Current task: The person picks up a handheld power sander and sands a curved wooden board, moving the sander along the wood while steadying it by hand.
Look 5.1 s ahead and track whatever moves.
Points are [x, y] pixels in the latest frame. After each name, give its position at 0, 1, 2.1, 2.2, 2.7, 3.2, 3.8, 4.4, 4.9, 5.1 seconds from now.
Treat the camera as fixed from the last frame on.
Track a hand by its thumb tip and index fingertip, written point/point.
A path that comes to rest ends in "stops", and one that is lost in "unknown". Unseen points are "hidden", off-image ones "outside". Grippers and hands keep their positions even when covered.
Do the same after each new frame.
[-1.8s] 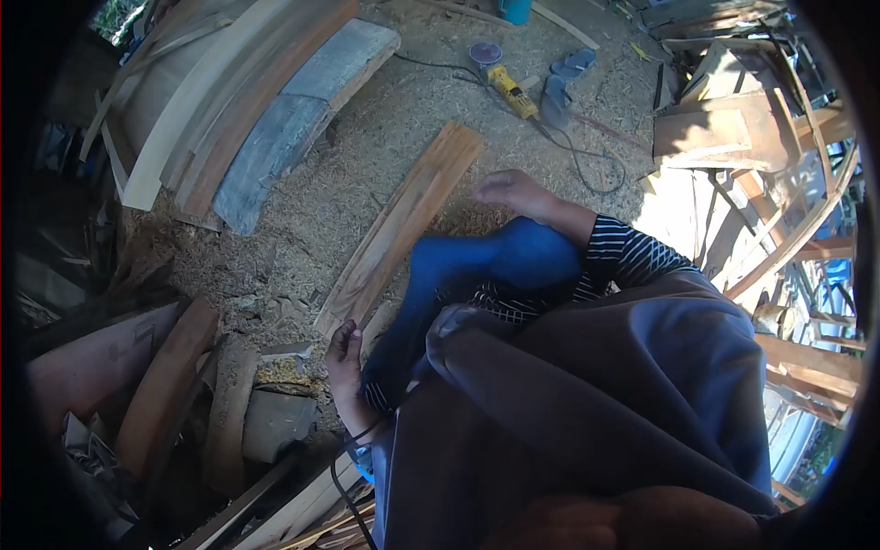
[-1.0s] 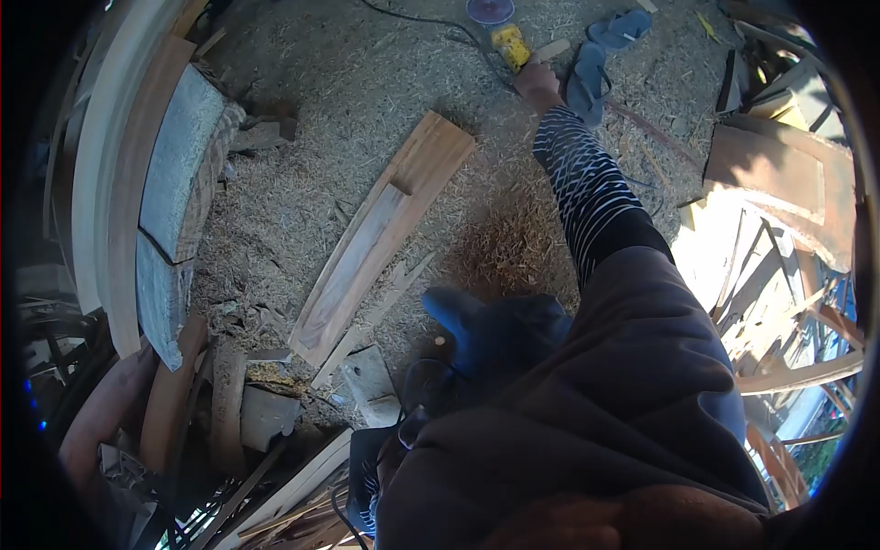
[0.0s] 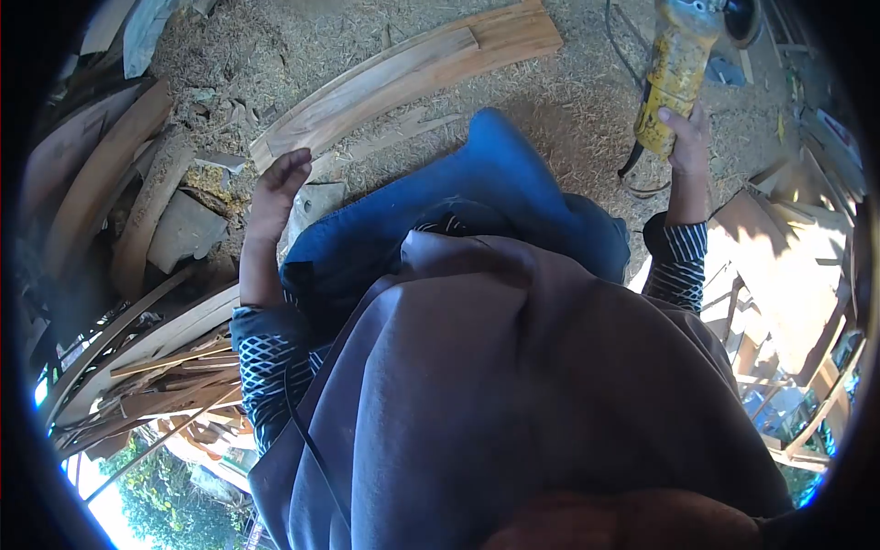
yellow handheld power sander: [677, 69] [231, 253] [187, 303] [184, 280] [193, 279] [197, 258] [190, 245] [197, 259] [200, 256] [203, 254]
left hand: [309, 167]/[309, 153] [208, 257]/[231, 198] [181, 298]/[184, 248] [179, 276]/[191, 226] [181, 283]/[191, 226] [189, 246]/[194, 213] [195, 237]/[188, 211] [168, 268]/[178, 224] [174, 266]/[186, 222] [174, 264]/[182, 223]
right hand: [660, 107]/[663, 74] [280, 258]/[282, 224] [231, 302]/[207, 266] [244, 289]/[211, 242] [240, 280]/[247, 255] [228, 255]/[231, 220] [254, 259]/[241, 212] [230, 279]/[215, 247] [256, 280]/[220, 253] [257, 273]/[220, 253]

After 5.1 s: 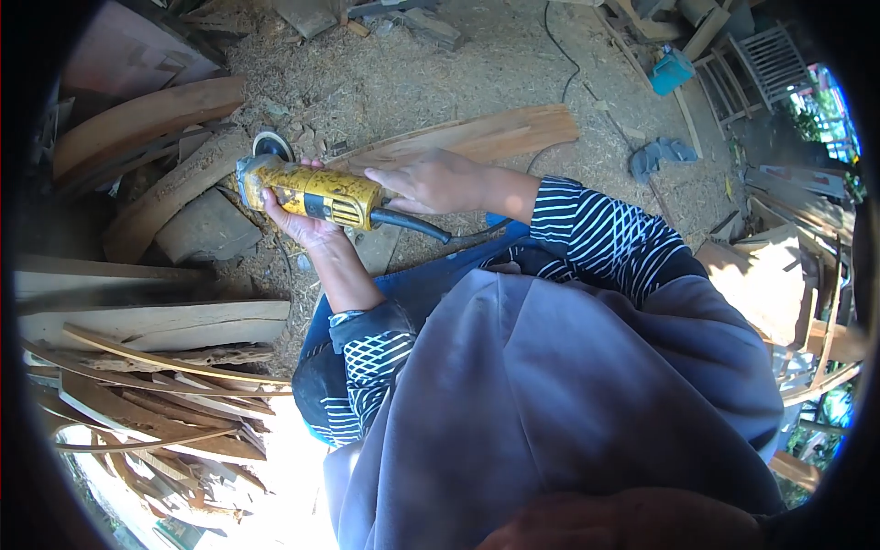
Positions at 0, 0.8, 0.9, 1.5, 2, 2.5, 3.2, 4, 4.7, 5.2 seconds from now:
yellow handheld power sander: [311, 191] [302, 197] [297, 199] [299, 199] [337, 177] [372, 161] [383, 182] [387, 178] [403, 172] [423, 164]
left hand: [261, 192]/[286, 163] [257, 209]/[284, 170] [255, 213]/[279, 171] [251, 217]/[276, 174] [319, 164]/[322, 152] [368, 159]/[374, 154] [383, 178]/[392, 174] [388, 175]/[398, 172] [402, 170]/[411, 167] [423, 162]/[432, 161]
right hand: [394, 210]/[372, 172] [379, 201]/[369, 201] [379, 195]/[367, 206] [379, 199]/[364, 210] [379, 211]/[358, 178] [372, 174]/[374, 167] [385, 190]/[394, 195] [389, 189]/[398, 191] [401, 183]/[406, 183] [420, 175]/[426, 178]

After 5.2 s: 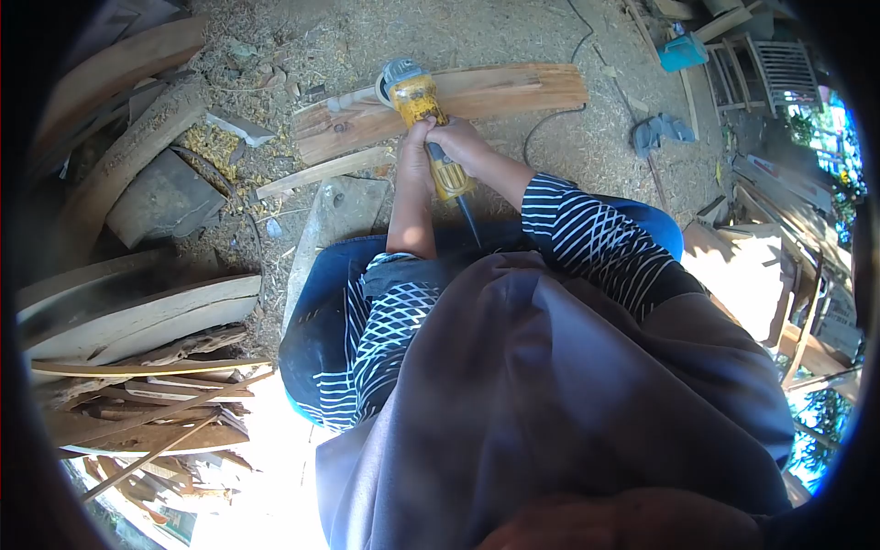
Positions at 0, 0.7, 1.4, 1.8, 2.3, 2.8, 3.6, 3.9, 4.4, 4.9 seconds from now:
yellow handheld power sander: [425, 120] [468, 114] [508, 110] [527, 106] [563, 105] [512, 84] [371, 129] [388, 126] [427, 118] [473, 109]
left hand: [428, 118]/[436, 116] [476, 110]/[480, 112] [519, 103]/[519, 107] [537, 103]/[535, 107] [573, 101]/[570, 108] [527, 83]/[522, 82] [372, 126]/[383, 121] [387, 126]/[399, 121] [429, 115]/[440, 115] [476, 106]/[483, 108]
right hand: [422, 132]/[425, 135] [463, 124]/[466, 125] [504, 118]/[506, 120] [524, 114]/[521, 120] [560, 109]/[554, 114] [510, 93]/[503, 93] [372, 141]/[382, 143] [386, 140]/[393, 141] [423, 128]/[427, 129] [464, 119]/[466, 119]

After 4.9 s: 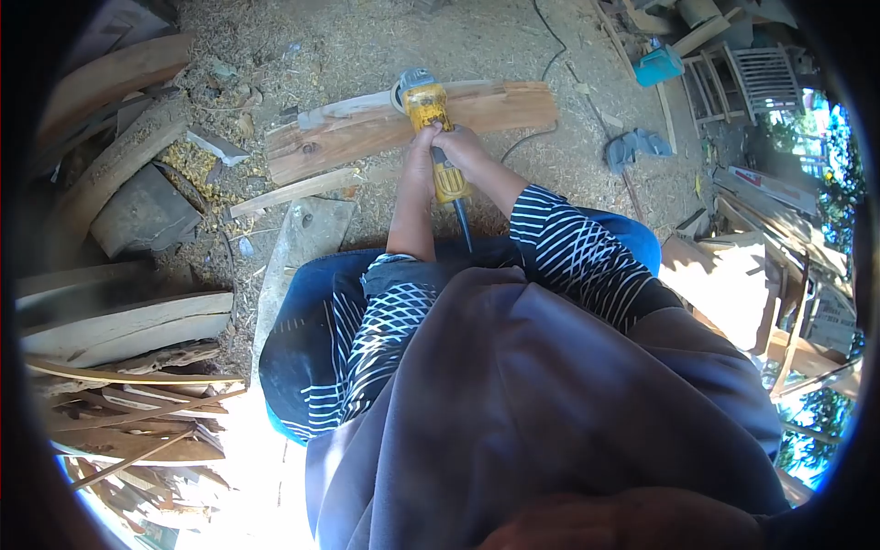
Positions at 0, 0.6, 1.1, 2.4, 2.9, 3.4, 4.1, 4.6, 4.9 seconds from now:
yellow handheld power sander: [433, 128] [493, 116] [528, 95] [419, 143] [461, 126] [507, 103] [426, 137] [491, 111] [501, 100]
narrow curved pale wooden board: [385, 102] [385, 102] [395, 100] [358, 126] [373, 117] [376, 109] [354, 127] [362, 122] [365, 124]
left hand: [435, 124]/[444, 127] [495, 109]/[496, 117] [331, 128]/[325, 106] [292, 167]/[288, 138] [293, 168]/[287, 139] [315, 153]/[303, 122] [314, 164]/[307, 134] stops
right hand: [425, 138]/[428, 139] [487, 121]/[484, 126] [521, 99]/[518, 99] [411, 161]/[417, 155] [450, 137]/[454, 134] [491, 105]/[494, 109] [422, 157]/[429, 144] [479, 118]/[483, 120] [486, 110]/[491, 109]

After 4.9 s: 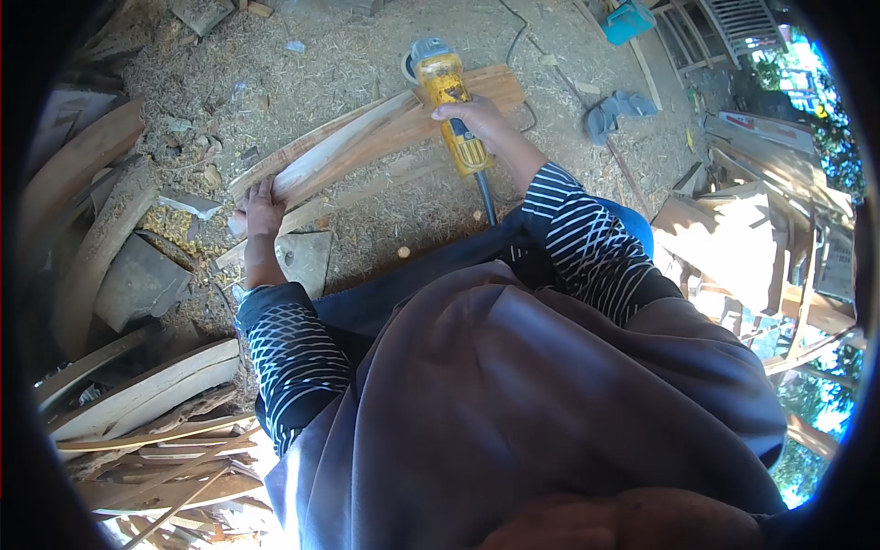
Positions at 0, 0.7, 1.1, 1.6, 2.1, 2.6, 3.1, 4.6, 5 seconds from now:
yellow handheld power sander: [450, 103] [386, 173] [435, 148] [426, 128] [387, 171] [442, 134] [451, 119] [431, 139] [428, 153]
right hand: [433, 119]/[442, 114] [385, 200]/[393, 180] [424, 167]/[433, 155] [422, 150]/[428, 136] [385, 195]/[394, 174] [432, 151]/[438, 143] [442, 135]/[449, 128] [426, 157]/[431, 142] [422, 173]/[429, 159]

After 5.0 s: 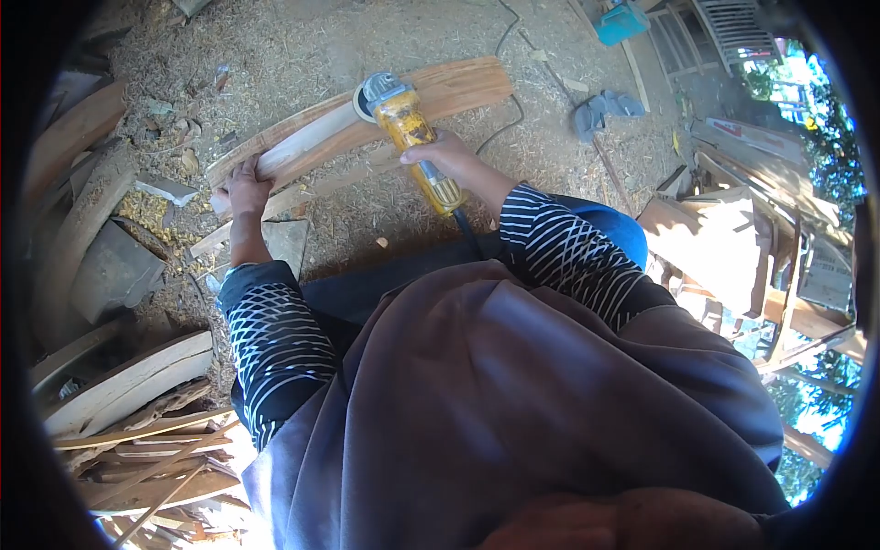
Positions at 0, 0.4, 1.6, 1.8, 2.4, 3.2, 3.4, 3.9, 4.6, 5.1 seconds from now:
yellow handheld power sander: [411, 140] [461, 114] [425, 124] [436, 120] [447, 110] [293, 185] [268, 212] [262, 225] [293, 191] [327, 159]
narrow curved pale wooden board: [308, 137] [312, 135] [314, 135] [313, 136] [323, 131] [288, 152] stops
left hand: [271, 182]/[258, 153] [272, 181]/[259, 152] [275, 181]/[263, 152] [275, 180]/[262, 151] [276, 182]/[264, 151] [187, 264]/[184, 264] [181, 290]/[180, 288] [177, 304]/[178, 302] [182, 279]/[182, 279] [189, 226]/[185, 229]
right hand: [405, 161]/[412, 146] [445, 126]/[451, 121] [414, 141]/[420, 132] [426, 136]/[431, 129] [436, 119]/[440, 116] [289, 211]/[300, 196] [267, 237]/[278, 218] [259, 253]/[273, 229] [285, 216]/[299, 196] [316, 185]/[329, 166]

